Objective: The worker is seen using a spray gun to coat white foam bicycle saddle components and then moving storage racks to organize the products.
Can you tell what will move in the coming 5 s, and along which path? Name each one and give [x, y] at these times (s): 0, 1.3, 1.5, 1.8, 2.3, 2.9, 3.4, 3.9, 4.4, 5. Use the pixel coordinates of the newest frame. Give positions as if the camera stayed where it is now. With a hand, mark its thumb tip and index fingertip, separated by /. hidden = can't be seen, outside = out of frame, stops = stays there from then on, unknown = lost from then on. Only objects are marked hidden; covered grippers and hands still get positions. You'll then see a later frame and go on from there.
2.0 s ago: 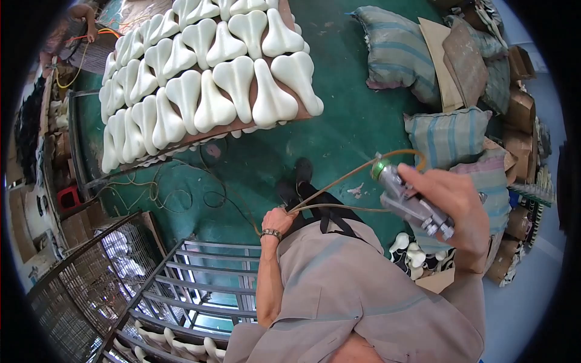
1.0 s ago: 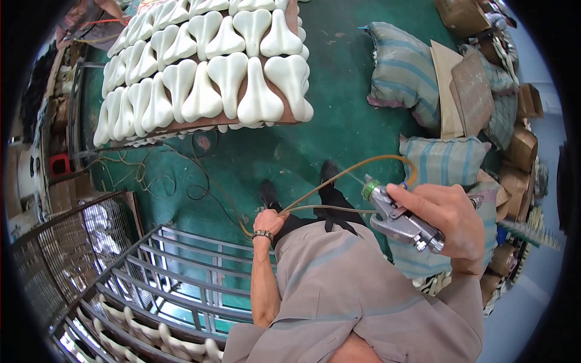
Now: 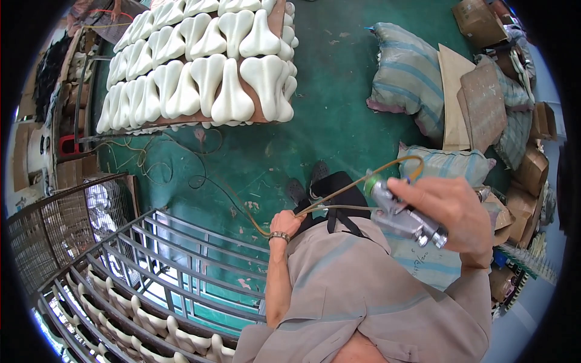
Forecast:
metal spray gun with green nozzle: [403, 212] [491, 198] [489, 191] hidden hidden hidden hidden hidden hidden hidden
pair of yellowish spray hoses: [327, 199] [432, 178] [426, 183] [295, 146] stops
wooden board loaded with white foam saddles: [191, 59] [191, 59] [191, 59] [191, 59] [191, 59] [189, 80] [207, 89] [172, 136] [162, 185] [171, 203]
left hand: [305, 215]/[294, 220] [403, 167]/[393, 165] [422, 174]/[424, 162] [403, 166]/[399, 157] [317, 142]/[315, 142] [315, 110]/[315, 111] [304, 96]/[287, 101] [308, 221]/[293, 226] [283, 285]/[273, 289] [276, 318]/[272, 308]
right hand: [410, 225]/[395, 179] [490, 203]/[489, 204] [485, 194]/[485, 194] [441, 184]/[437, 187] [391, 132]/[387, 132] [277, 17]/[277, 26] [275, 18]/[276, 25] [276, 55]/[267, 61] [252, 140]/[243, 139] [256, 183]/[240, 177]

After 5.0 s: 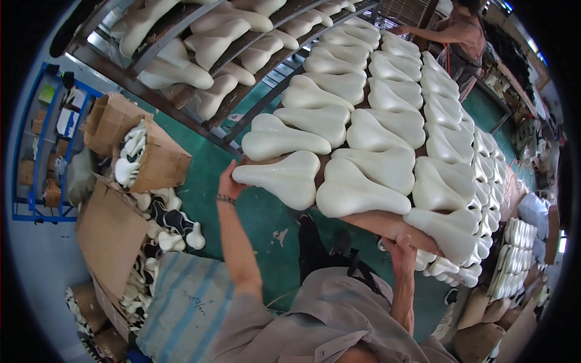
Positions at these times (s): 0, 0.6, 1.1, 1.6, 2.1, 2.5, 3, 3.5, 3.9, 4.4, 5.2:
wooden board loaded with white foam saddles: [381, 123] [383, 128] [353, 126] [335, 112] [334, 90] [334, 82] [338, 94] [331, 84] [331, 90] [319, 86] [246, 115]
left hand: [234, 161]/[246, 160] [240, 185]/[244, 188] [231, 229]/[235, 231] [242, 218]/[245, 221] [241, 161]/[245, 161] [231, 137]/[241, 133] [222, 171]/[239, 172] [219, 177]/[224, 175] [249, 142]/[244, 134] [239, 154]/[235, 143] [184, 125]/[195, 123]
right hand: [400, 237]/[404, 223] [401, 249]/[407, 235] [391, 245]/[391, 231] [384, 198]/[382, 192] [377, 141]/[375, 141] [373, 122]/[371, 120] [368, 119]/[368, 119] [359, 114]/[360, 113] [360, 116]/[360, 115] [332, 115]/[332, 115] [355, 143]/[352, 142]

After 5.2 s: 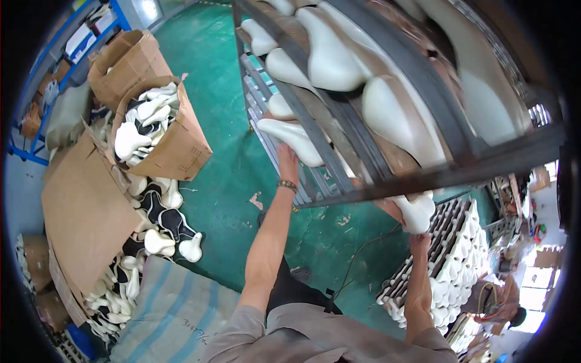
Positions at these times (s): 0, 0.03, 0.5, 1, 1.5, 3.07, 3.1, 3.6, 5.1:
metal spray gun with green nozzle: hidden hidden hidden hidden hidden outside outside outside [493, 282]
pair of yellowish spray hoses: [354, 259] [354, 259] [354, 259] [354, 259] [354, 259] [354, 259] [354, 259] outside [482, 279]
wooden board loaded with white foam saddles: [340, 163] [340, 162] [326, 138] [305, 128] [381, 86] stops
left hand: [277, 146]/[281, 143] [279, 145]/[282, 142] [253, 98]/[257, 99] [254, 192]/[259, 194] [240, 274]/[236, 274] [331, 309]/[328, 300] [333, 313]/[330, 304] [375, 342]/[367, 339] [466, 280]/[464, 283]
right hand: [422, 233]/[419, 231] [423, 230]/[419, 226] [401, 220]/[394, 214] [359, 203]/[354, 199] [322, 313]/[322, 308] outside outside outside [496, 276]/[499, 283]

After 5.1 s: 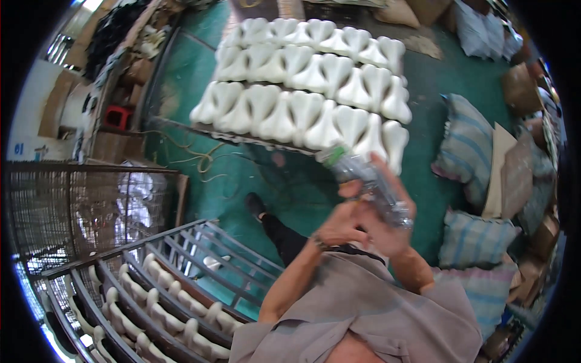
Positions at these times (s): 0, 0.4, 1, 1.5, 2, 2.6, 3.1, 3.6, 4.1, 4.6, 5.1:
metal spray gun with green nozzle: [368, 181] [186, 69] [147, 151] [156, 130] [155, 125] [150, 136] [158, 147] [165, 144] [196, 145] [242, 136] [259, 131]
pair of yellowish spray hoses: [365, 227] [316, 172] [234, 183] [234, 188] [235, 194] [233, 197] [235, 197] [239, 194] [249, 195] [266, 205] [277, 201]
left hand: [369, 243]/[366, 207] [269, 207]/[270, 199] [202, 207]/[201, 212] [198, 215]/[197, 219] [198, 213]/[196, 217] [199, 213]/[197, 217] [200, 212]/[198, 215] [204, 210]/[200, 212] [213, 210]/[210, 213] [240, 218]/[235, 225] [245, 217]/[238, 223]
right hand: [358, 210]/[368, 157] [168, 120]/[180, 84] [145, 159]/[136, 137] [149, 137]/[148, 119] [150, 137]/[146, 117] [148, 144]/[142, 123] [158, 154]/[154, 130] [168, 150]/[160, 123] [202, 154]/[188, 124] [251, 146]/[230, 117] [262, 145]/[243, 111]

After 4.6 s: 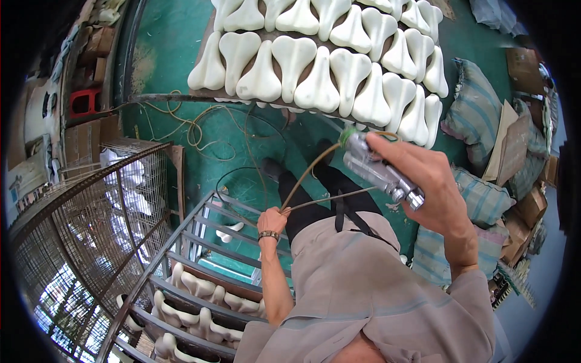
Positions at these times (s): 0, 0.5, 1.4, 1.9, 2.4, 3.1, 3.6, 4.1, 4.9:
metal spray gun with green nozzle: [379, 169] [417, 178] [437, 210] [450, 220] [458, 230] [483, 206] [481, 228] [475, 228] [494, 230]
pair of yellowish spray hoses: [301, 180] [315, 181] [337, 200] [367, 197] [382, 201] [413, 206] [410, 205] [409, 207] [435, 201]
left hand: [288, 208]/[280, 216] [294, 207]/[284, 213] [307, 214]/[296, 217] [333, 215]/[321, 218] [341, 215]/[328, 217] [370, 217]/[357, 221] [371, 212]/[356, 215] [370, 213]/[357, 214] [395, 213]/[382, 214]
right hand: [396, 189]/[371, 143] [419, 197]/[413, 153] [433, 221]/[437, 191] [455, 224]/[454, 197] [459, 236]/[466, 208] [484, 213]/[491, 192] [482, 231]/[489, 210] [480, 230]/[481, 210] [493, 237]/[499, 217]

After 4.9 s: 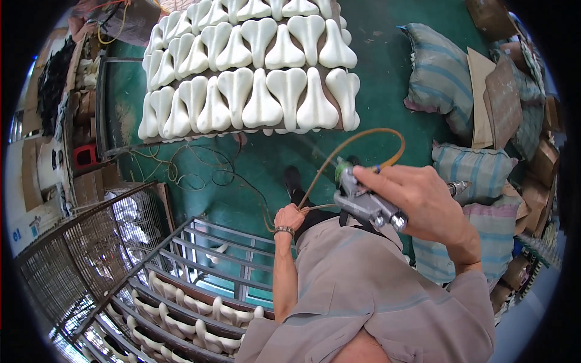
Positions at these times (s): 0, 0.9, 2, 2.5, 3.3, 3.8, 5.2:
metal spray gun with green nozzle: [367, 197] [392, 192] [456, 197] [455, 158] [466, 135] [468, 137] [461, 142]
pair of yellowish spray hoses: [313, 182] [328, 179] [376, 174] [381, 157] [439, 107] [444, 101] [436, 113]
left hand: [308, 208]/[297, 212] [313, 205]/[303, 209] [348, 201]/[336, 206] [347, 209]/[341, 196] [348, 107]/[350, 97] [348, 107]/[347, 101] [348, 108]/[352, 97]
right hand: [382, 210]/[361, 171] [409, 195]/[385, 162] [461, 200]/[453, 169] [462, 175]/[453, 140] [469, 146]/[464, 121] [471, 148]/[466, 121] [465, 155]/[460, 127]

